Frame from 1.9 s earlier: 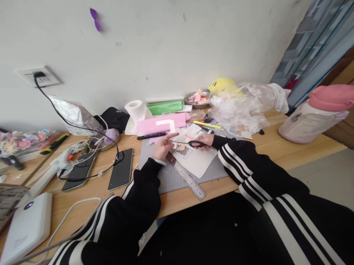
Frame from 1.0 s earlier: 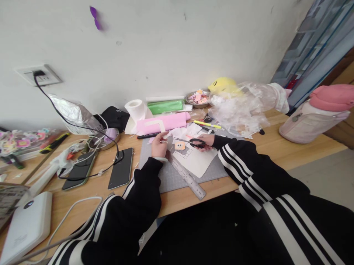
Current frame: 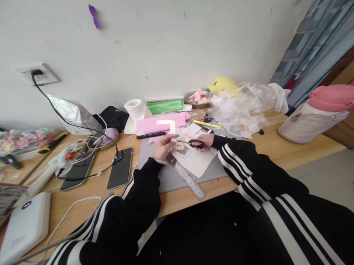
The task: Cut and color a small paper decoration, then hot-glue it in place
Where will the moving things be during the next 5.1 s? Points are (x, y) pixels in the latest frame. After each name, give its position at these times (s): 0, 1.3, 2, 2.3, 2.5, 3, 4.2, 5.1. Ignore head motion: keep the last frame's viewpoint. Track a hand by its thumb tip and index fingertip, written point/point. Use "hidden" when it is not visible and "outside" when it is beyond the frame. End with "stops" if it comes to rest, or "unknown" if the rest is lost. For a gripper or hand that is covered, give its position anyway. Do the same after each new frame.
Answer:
L-shaped white paper strip: (171, 123) (175, 124) (174, 124) (174, 124) (174, 124) (173, 124) (172, 124) (178, 125)
left hand: (176, 139)/(175, 137) (179, 145)/(180, 138) (178, 145)/(180, 138) (178, 144)/(180, 138) (177, 143)/(180, 138) (178, 139)/(178, 139) (175, 138)/(176, 138) (177, 146)/(181, 140)

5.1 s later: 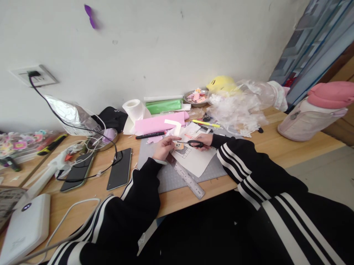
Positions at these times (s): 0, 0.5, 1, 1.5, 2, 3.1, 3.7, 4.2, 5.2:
black-handled scissors: (190, 143) (190, 143) (190, 143) (189, 144) (190, 144) (194, 134) stops
L-shaped white paper strip: (177, 124) (175, 124) (175, 124) (173, 125) (169, 125) (163, 129) (164, 134) (171, 133) (166, 134)
small peach paper decoration with a face: (179, 146) (179, 146) (179, 146) (179, 146) (179, 146) (179, 145) (179, 144) (184, 151) (186, 152)
left hand: (176, 146)/(180, 140) (176, 146)/(179, 139) (176, 147)/(179, 139) (175, 146)/(179, 139) (173, 136)/(175, 138) (173, 142)/(172, 131) (173, 135)/(172, 131) (175, 141)/(171, 130) (179, 139)/(177, 133)
right hand: (188, 144)/(194, 150) (189, 144)/(194, 150) (189, 145)/(194, 150) (189, 145)/(193, 151) (188, 143)/(194, 150) (183, 150)/(181, 143) (181, 148)/(181, 143) (185, 140)/(189, 145) (182, 143)/(182, 142)

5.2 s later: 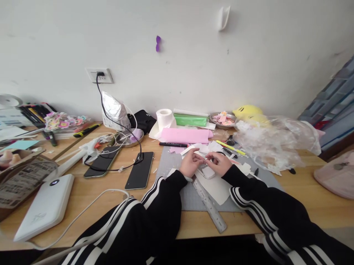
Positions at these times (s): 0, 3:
white hot glue gun: (92, 148) (160, 67)
right hand: (206, 161)/(205, 160) (177, 77)/(164, 83)

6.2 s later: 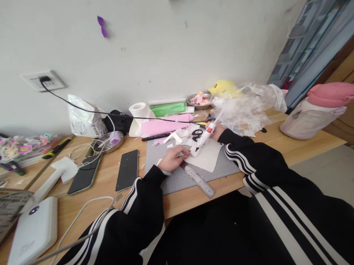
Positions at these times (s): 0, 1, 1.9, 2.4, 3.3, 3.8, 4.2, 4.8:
small peach paper decoration with a face: (194, 152) (194, 152) (194, 152) (194, 152) (194, 152) (193, 151) (191, 147) (191, 141)
white hot glue gun: (206, 135) (206, 135) (208, 127) (201, 127) (188, 126) stops

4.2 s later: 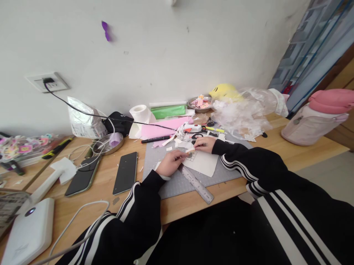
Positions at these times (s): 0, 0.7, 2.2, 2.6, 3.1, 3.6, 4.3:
left hand: (184, 159)/(189, 157) (183, 156)/(187, 155) (184, 151)/(182, 149) (185, 153)/(183, 150) (183, 150)/(183, 152) (186, 155)/(185, 158) (187, 156)/(185, 159)
right hand: (192, 149)/(193, 151) (193, 144)/(194, 146) (188, 153)/(190, 153) (187, 152)/(189, 154) (188, 153)/(191, 154) stops

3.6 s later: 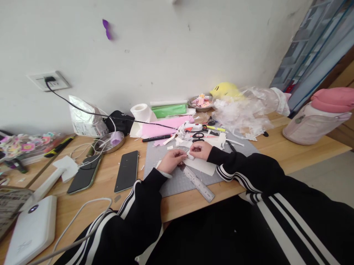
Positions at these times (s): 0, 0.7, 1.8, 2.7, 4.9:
small peach paper decoration with a face: (190, 156) (190, 156) (191, 154) (190, 155) (187, 148)

